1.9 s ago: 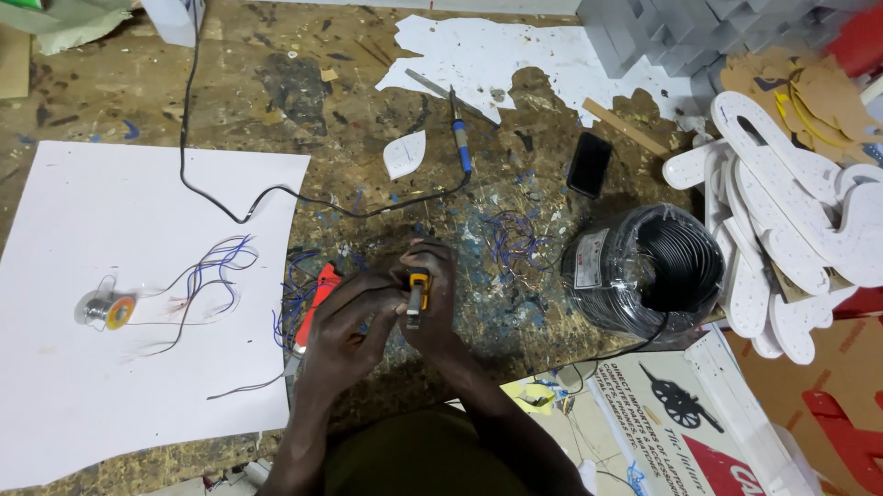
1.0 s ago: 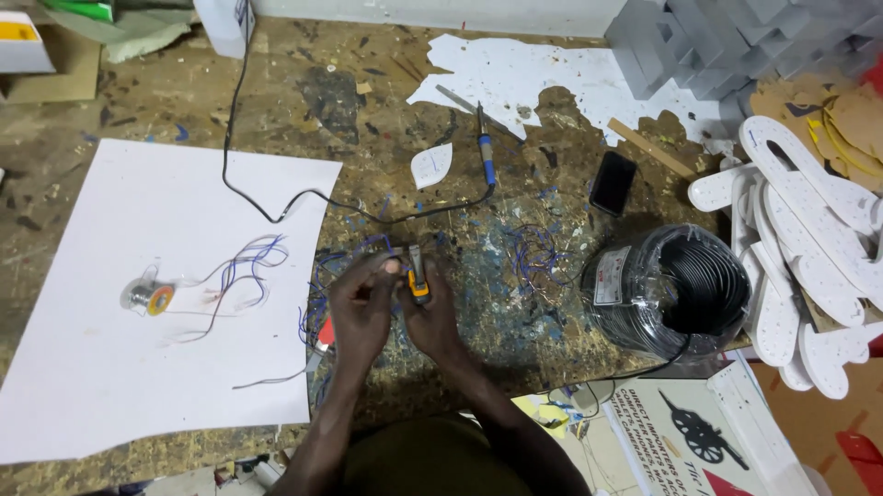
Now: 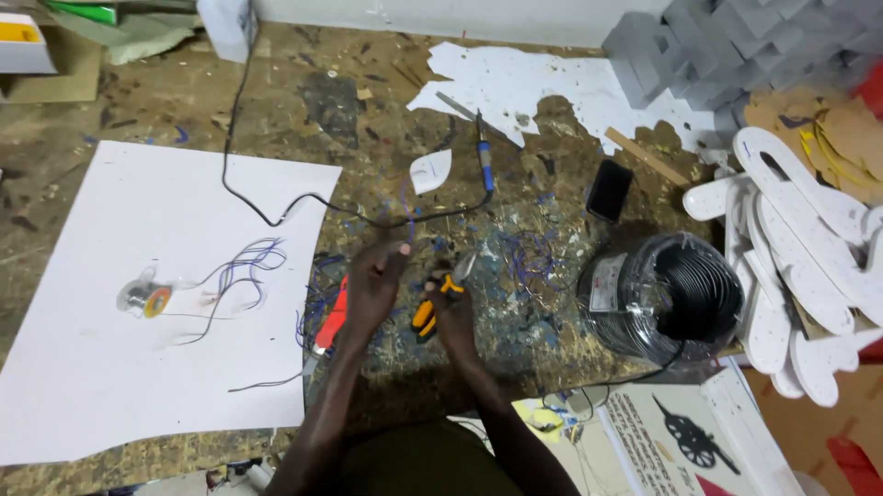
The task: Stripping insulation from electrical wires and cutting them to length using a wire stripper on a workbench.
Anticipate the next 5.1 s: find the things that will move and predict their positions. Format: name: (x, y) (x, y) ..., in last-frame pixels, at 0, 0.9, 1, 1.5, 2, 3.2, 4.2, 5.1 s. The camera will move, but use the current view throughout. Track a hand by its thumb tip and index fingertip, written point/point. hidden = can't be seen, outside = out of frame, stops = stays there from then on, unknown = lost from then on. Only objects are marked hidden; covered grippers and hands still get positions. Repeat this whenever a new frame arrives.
orange and black pliers: (446, 288) (429, 279) (430, 281) (432, 273) (417, 287) hidden (420, 285) (427, 290)
thin blue wire piece: (410, 227) (409, 256) (414, 259) (409, 269) (380, 303) hidden hidden hidden
left hand: (405, 244)/(408, 251) (394, 272)/(399, 270) (392, 275)/(399, 275) (392, 285)/(397, 285) (401, 284)/(416, 276) (509, 259)/(489, 236) (335, 272)/(331, 269) (370, 306)/(380, 298)
right hand: (432, 280)/(427, 293) (409, 286)/(408, 260) (408, 284)/(405, 257) (418, 273)/(413, 270) (398, 300)/(387, 286) (415, 291)/(412, 290) (406, 295)/(400, 274) (412, 297)/(408, 272)

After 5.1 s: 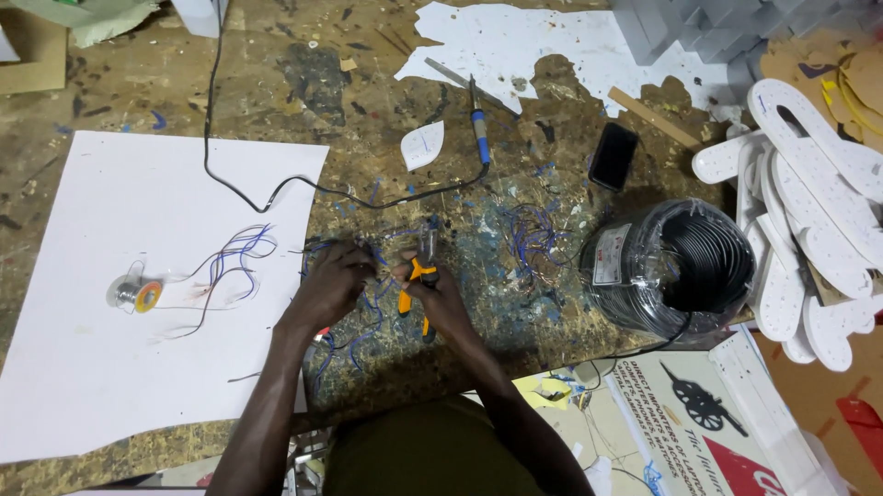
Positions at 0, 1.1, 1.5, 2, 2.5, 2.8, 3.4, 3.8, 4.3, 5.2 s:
orange and black pliers: (421, 271) (433, 279) (434, 278) (411, 264) (439, 267) (428, 262) (421, 249) (425, 257) (399, 275) (415, 324)
thin blue wire piece: (375, 287) hidden hidden hidden (398, 236) (395, 235) (384, 259) (255, 243) hidden hidden
left hand: (365, 289)/(375, 280) (422, 277)/(428, 268) (414, 275)/(408, 276) (379, 249)/(390, 252) (372, 219)/(378, 220) (371, 246)/(370, 253) (361, 272)/(364, 268) (269, 246)/(264, 257) (375, 255)/(378, 263) (466, 236)/(467, 205)
right hand: (406, 279)/(401, 254) (407, 274)/(404, 259) (416, 271)/(416, 259) (389, 259)/(376, 259) (418, 265)/(426, 267) (410, 270)/(415, 256) (411, 255)/(424, 222) (407, 261)/(403, 251) (374, 285)/(374, 278) (427, 274)/(416, 281)

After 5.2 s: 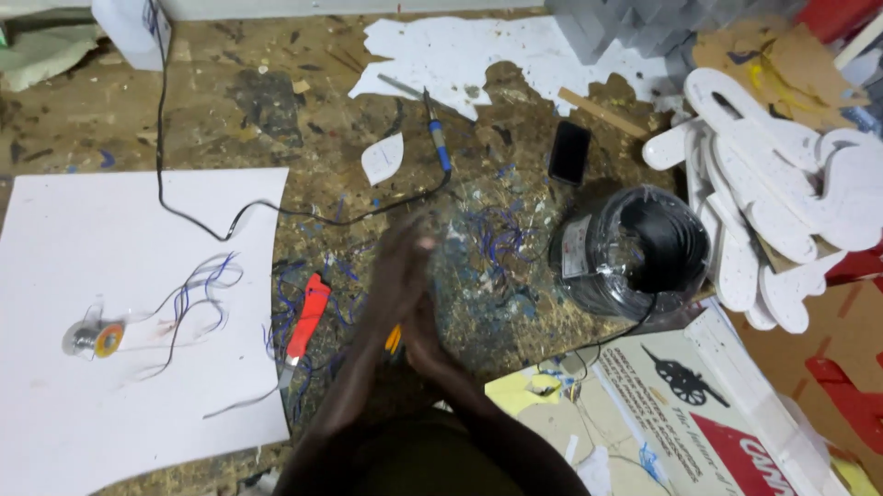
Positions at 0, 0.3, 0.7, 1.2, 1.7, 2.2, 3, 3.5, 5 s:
orange and black pliers: (395, 335) (413, 284) (400, 286) (398, 289) (409, 286) (412, 295) (386, 300) (414, 268) (406, 270)
thin blue wire piece: hidden hidden hidden (374, 281) hidden hidden (319, 284) (326, 239) (362, 328)
left hand: (434, 241)/(431, 211) (337, 318)/(350, 296) (361, 310)/(359, 301) (367, 289)/(371, 278) (399, 300)/(406, 290) (402, 317)/(404, 303) (343, 287)/(356, 299) (348, 245)/(360, 252) (368, 286)/(397, 276)
right hand: (402, 284)/(392, 291) (398, 285)/(397, 271) (392, 302)/(399, 264) (386, 294)/(381, 287) (398, 285)/(388, 249) (394, 335)/(395, 271) (355, 312)/(363, 310) (395, 255)/(406, 269) (382, 268)/(372, 263)

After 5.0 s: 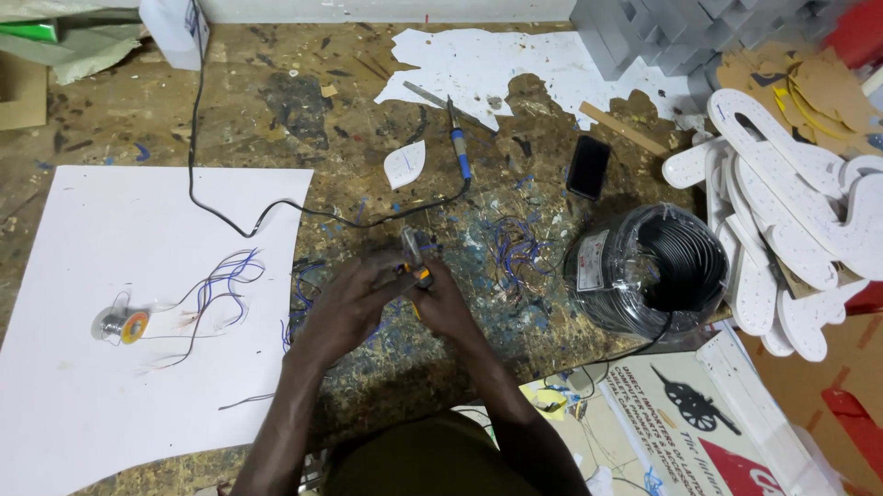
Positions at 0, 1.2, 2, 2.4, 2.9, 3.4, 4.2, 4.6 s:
orange and black pliers: (421, 273) (353, 297) (422, 285) (421, 282) (395, 272) (428, 270) (401, 281) (401, 283)
thin blue wire piece: (375, 328) (284, 258) (307, 247) (360, 232) (354, 223) (327, 198) hidden hidden
left hand: (383, 286)/(412, 279) (296, 291)/(304, 295) (312, 255)/(318, 262) (358, 239)/(366, 241) (361, 241)/(365, 244) (344, 214)/(351, 222) (484, 249)/(485, 239) (305, 276)/(314, 270)
right hand: (397, 270)/(388, 265) (323, 307)/(326, 304) (399, 276)/(407, 281) (400, 285)/(401, 260) (386, 278)/(382, 273) (406, 263)/(420, 265) (417, 286)/(416, 282) (385, 307)/(377, 276)

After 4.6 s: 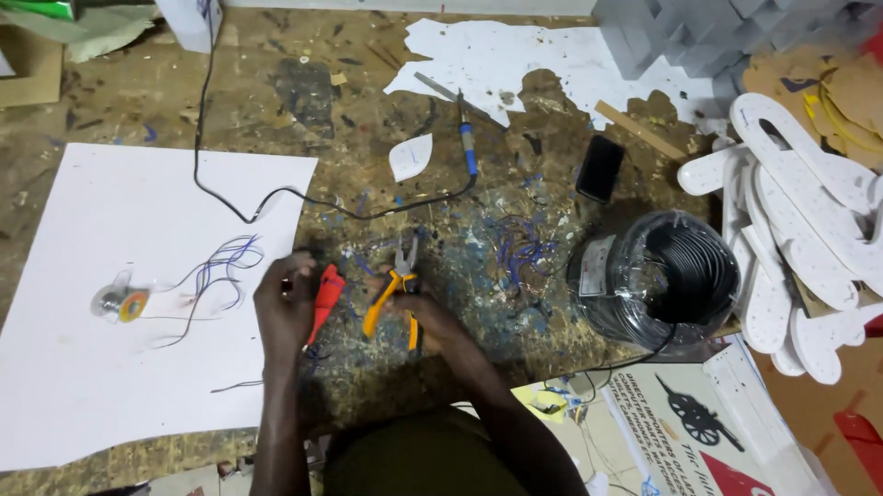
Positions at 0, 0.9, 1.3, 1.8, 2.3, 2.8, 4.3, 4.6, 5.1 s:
orange and black pliers: (400, 280) (424, 273) (397, 279) (405, 290) (395, 292) (379, 291) (391, 283) (393, 283) (375, 293)
thin blue wire piece: hidden (361, 262) (340, 231) (357, 245) (343, 240) (328, 250) (352, 260) (355, 263) (318, 271)
left hand: (302, 268)/(311, 262) (368, 287)/(371, 280) (374, 280)/(384, 276) (393, 306)/(402, 300) (377, 307)/(385, 300) (341, 274)/(350, 262) (332, 258)/(343, 263) (327, 257)/(338, 262) (335, 268)/(346, 280)
right hand: (382, 303)/(377, 271) (405, 275)/(407, 282) (370, 282)/(380, 262) (404, 266)/(391, 258) (381, 286)/(388, 266) (358, 293)/(358, 272) (366, 292)/(358, 282) (370, 284)/(367, 285) (353, 301)/(341, 289)

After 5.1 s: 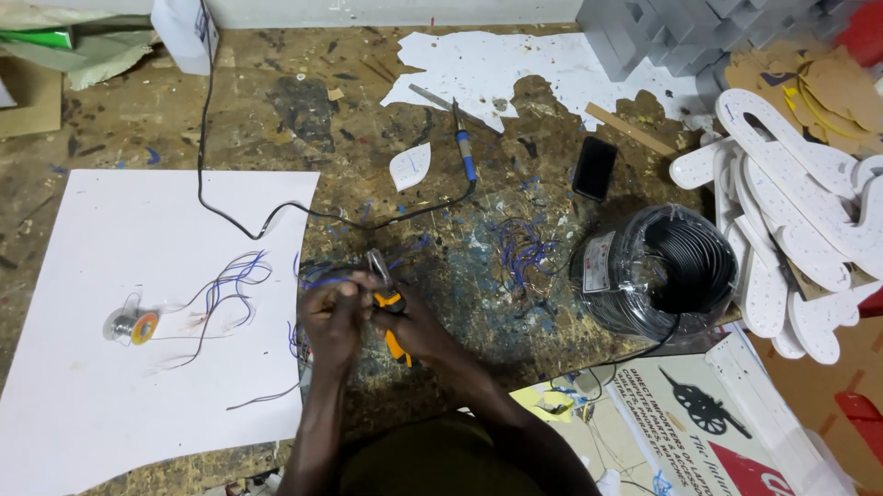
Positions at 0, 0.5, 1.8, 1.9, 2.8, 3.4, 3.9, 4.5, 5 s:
orange and black pliers: (386, 300) (428, 281) (383, 302) (393, 299) (431, 295) (423, 306) (403, 305) (409, 287) (420, 277)
thin blue wire piece: (331, 281) (328, 222) hidden hidden hidden hidden hidden hidden hidden
thin blue wire piece: hidden hidden hidden hidden (431, 241) (384, 254) (344, 264) (289, 254) (337, 222)
left hand: (350, 277)/(359, 288) (346, 228)/(359, 249) (320, 273)/(320, 271) (322, 259)/(321, 259) (417, 304)/(428, 304) (403, 316)/(419, 307) (363, 270)/(367, 263) (308, 255)/(312, 266) (348, 254)/(361, 250)
right hand: (365, 309)/(352, 298) (411, 270)/(416, 270) (378, 319)/(368, 290) (377, 315)/(368, 294) (415, 322)/(414, 269) (410, 299)/(412, 280) (382, 295)/(377, 292) (381, 284)/(387, 289) (400, 269)/(402, 285)

